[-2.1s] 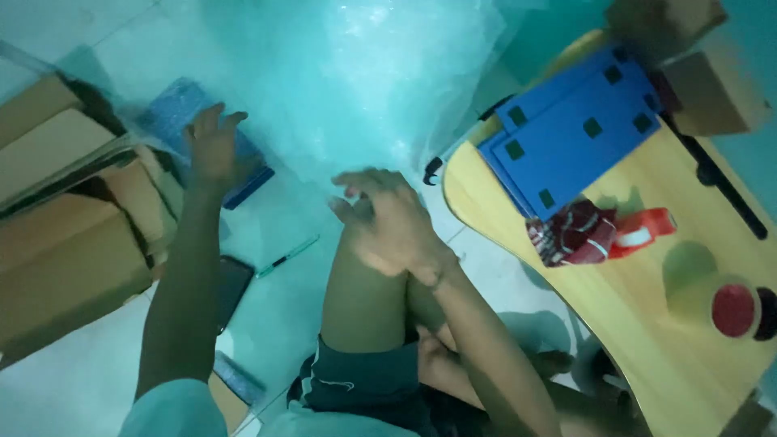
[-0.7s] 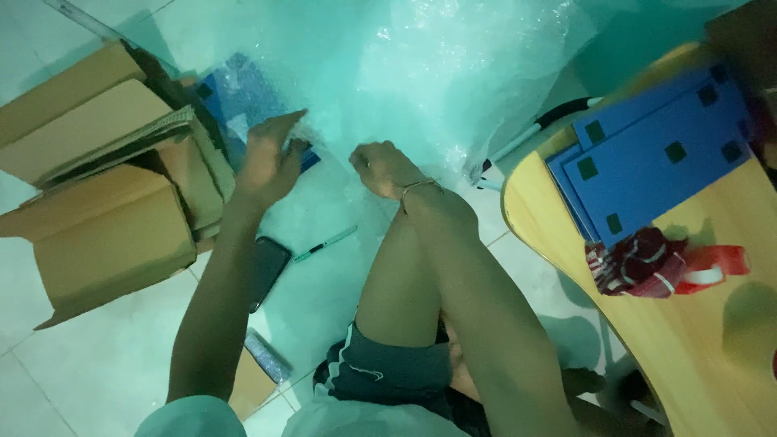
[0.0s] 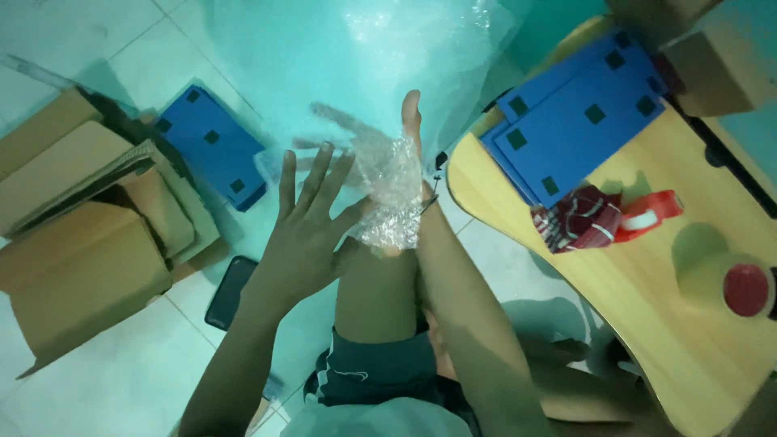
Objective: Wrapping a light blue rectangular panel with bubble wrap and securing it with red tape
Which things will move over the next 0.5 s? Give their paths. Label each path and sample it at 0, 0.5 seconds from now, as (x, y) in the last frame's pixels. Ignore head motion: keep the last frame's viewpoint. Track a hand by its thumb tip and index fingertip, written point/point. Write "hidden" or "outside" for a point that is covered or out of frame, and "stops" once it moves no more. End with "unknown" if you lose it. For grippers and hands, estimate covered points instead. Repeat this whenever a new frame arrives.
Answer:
clear bubble wrap sheet: (364, 185) (452, 196)
left hand: (354, 238)/(371, 202) (401, 287)/(422, 263)
right hand: (417, 92)/(314, 108) (461, 101)/(437, 81)

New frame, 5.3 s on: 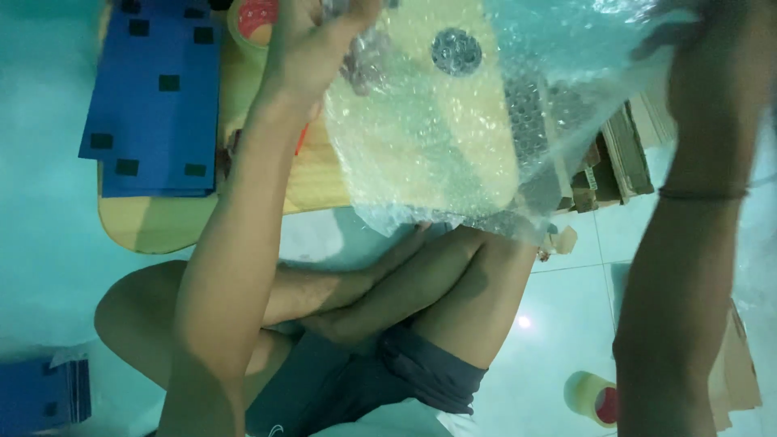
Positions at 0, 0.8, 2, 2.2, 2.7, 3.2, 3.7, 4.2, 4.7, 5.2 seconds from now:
clear bubble wrap sheet: (467, 103) (440, 122) (438, 116) (439, 121) (423, 118) (414, 116) (419, 117) (422, 120) (428, 125) (425, 128)
left hand: outside/(380, 2) (365, 87)/(352, 42) (410, 227)/(417, 160) (410, 246)/(425, 174) (375, 216)/(399, 206) (382, 240)/(392, 195) (410, 197)/(407, 158) (407, 114)/(379, 67) (390, 131)/(350, 59) (369, 130)/(344, 76)
right hand: outside (507, 93)/(547, 49) (434, 246)/(436, 199) (438, 229)/(449, 218) (456, 215)/(466, 211) (477, 222)/(472, 198) (471, 232)/(472, 186) (420, 124)/(438, 79) (390, 93)/(395, 54) (368, 106)/(374, 60)

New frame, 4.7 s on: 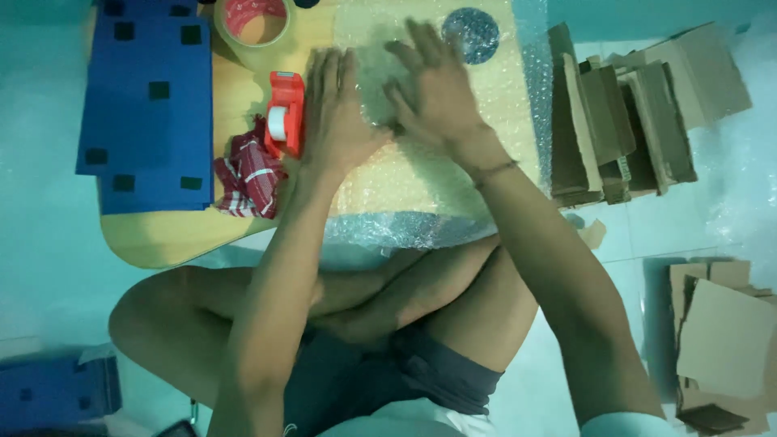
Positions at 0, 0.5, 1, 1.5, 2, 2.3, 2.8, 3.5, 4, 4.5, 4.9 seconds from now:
clear bubble wrap sheet: (435, 119) (431, 122) (433, 119) (433, 120) (434, 121) (433, 118) (437, 114) (437, 114) (437, 114) (433, 121) (418, 113)
left hand: (395, 126)/(348, 52) (372, 127)/(344, 70) (340, 67)/(359, 56) (340, 62)/(351, 49) (338, 69)/(349, 48) (336, 68)/(348, 42) (308, 212)/(305, 197) (333, 257)/(330, 252) (342, 276)/(341, 276) (444, 302)/(431, 273) (389, 146)/(381, 102)
right hand: (391, 87)/(395, 43) (367, 103)/(374, 52) (356, 121)/(374, 44) (355, 122)/(369, 47) (356, 123)/(369, 47) (356, 122)/(370, 45) (355, 118)/(369, 44) (356, 119)/(368, 41) (359, 120)/(377, 33) (399, 83)/(401, 48) (446, 106)/(465, 62)

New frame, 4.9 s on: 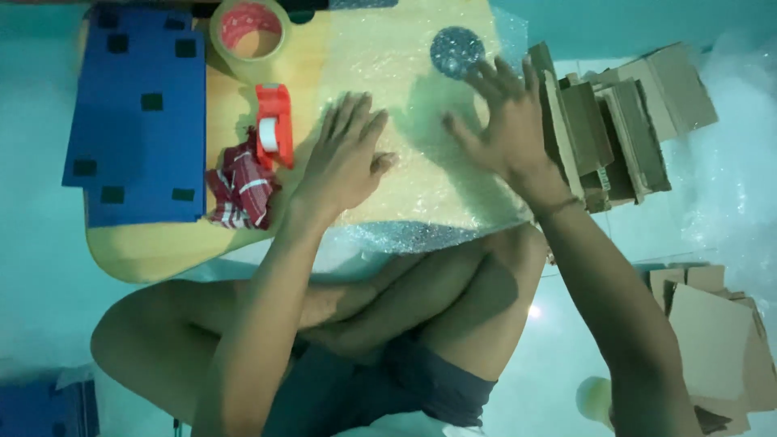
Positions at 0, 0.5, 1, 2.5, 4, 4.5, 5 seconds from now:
rectangular mirror panel with blue backing: (138, 100) (138, 100) (138, 100) (138, 100) (159, 100) (425, 113) (445, 123)
left hand: (390, 155)/(383, 112) (407, 151)/(391, 109) (409, 153)/(390, 111) (156, 206)/(127, 175) (205, 196)/(118, 134) (339, 162)/(387, 133) (360, 117)/(390, 125)
right hand: (446, 118)/(465, 77) (425, 158)/(451, 103) (437, 171)/(451, 123) (399, 214)/(394, 154) (421, 189)/(435, 152) (482, 152)/(481, 131) (558, 120)/(544, 116)

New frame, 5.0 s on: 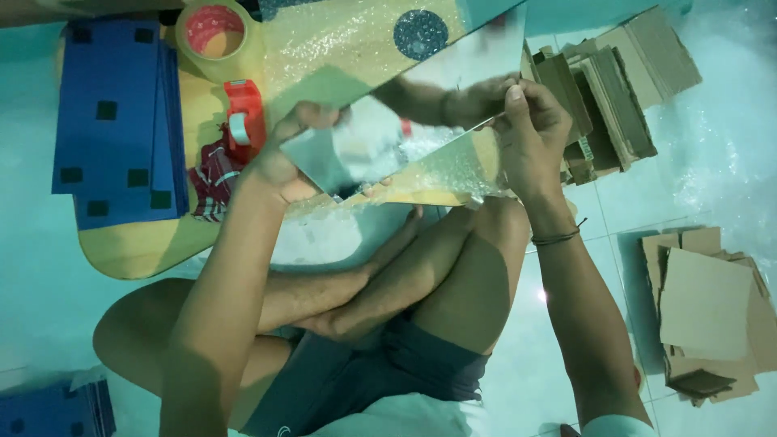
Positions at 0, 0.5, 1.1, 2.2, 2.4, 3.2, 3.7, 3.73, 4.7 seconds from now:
rectangular mirror panel with blue backing: (407, 107) (380, 121) (378, 140) (385, 135) (384, 135) (383, 145) stops
left hand: (320, 109)/(353, 115) (261, 87)/(325, 99) (334, 141)/(326, 129) (354, 183)/(293, 112) (349, 189)/(290, 117) (345, 187)/(306, 154) (343, 192)/(306, 159) (343, 192)/(307, 161) (340, 198)/(313, 201)
right hand: (517, 93)/(503, 90) (474, 123)/(470, 124) (469, 144)/(474, 149) (465, 156)/(473, 160) (460, 157)/(472, 157) (453, 161)/(469, 165) (446, 169)/(462, 164) (445, 168)/(462, 164) (439, 189)/(462, 167)

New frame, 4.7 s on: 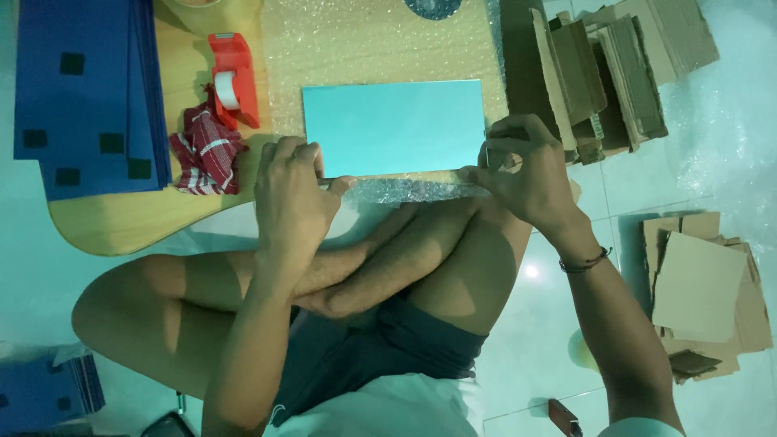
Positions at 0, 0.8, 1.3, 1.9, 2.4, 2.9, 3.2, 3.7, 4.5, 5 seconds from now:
red and white plaid cloth: (208, 152) (208, 152) (208, 152) (208, 152) (208, 152) (208, 152) (208, 152) (208, 152) (259, 171) (249, 184)
left hand: (350, 180)/(320, 183) (360, 186)/(342, 118) (361, 189)/(354, 96) (359, 187)/(356, 92) (363, 182)/(354, 86) (365, 177)/(353, 84) (367, 177)/(346, 89) (258, 169)/(227, 115) (272, 165)/(266, 139) (265, 173)/(262, 162)
right hand: (458, 174)/(484, 151) (464, 193)/(470, 98) (480, 185)/(473, 81) (485, 184)/(468, 81) (486, 183)/(466, 85) (482, 182)/(464, 93) (480, 184)/(467, 85) (496, 178)/(502, 125) (469, 185)/(483, 145) (487, 177)/(483, 154)

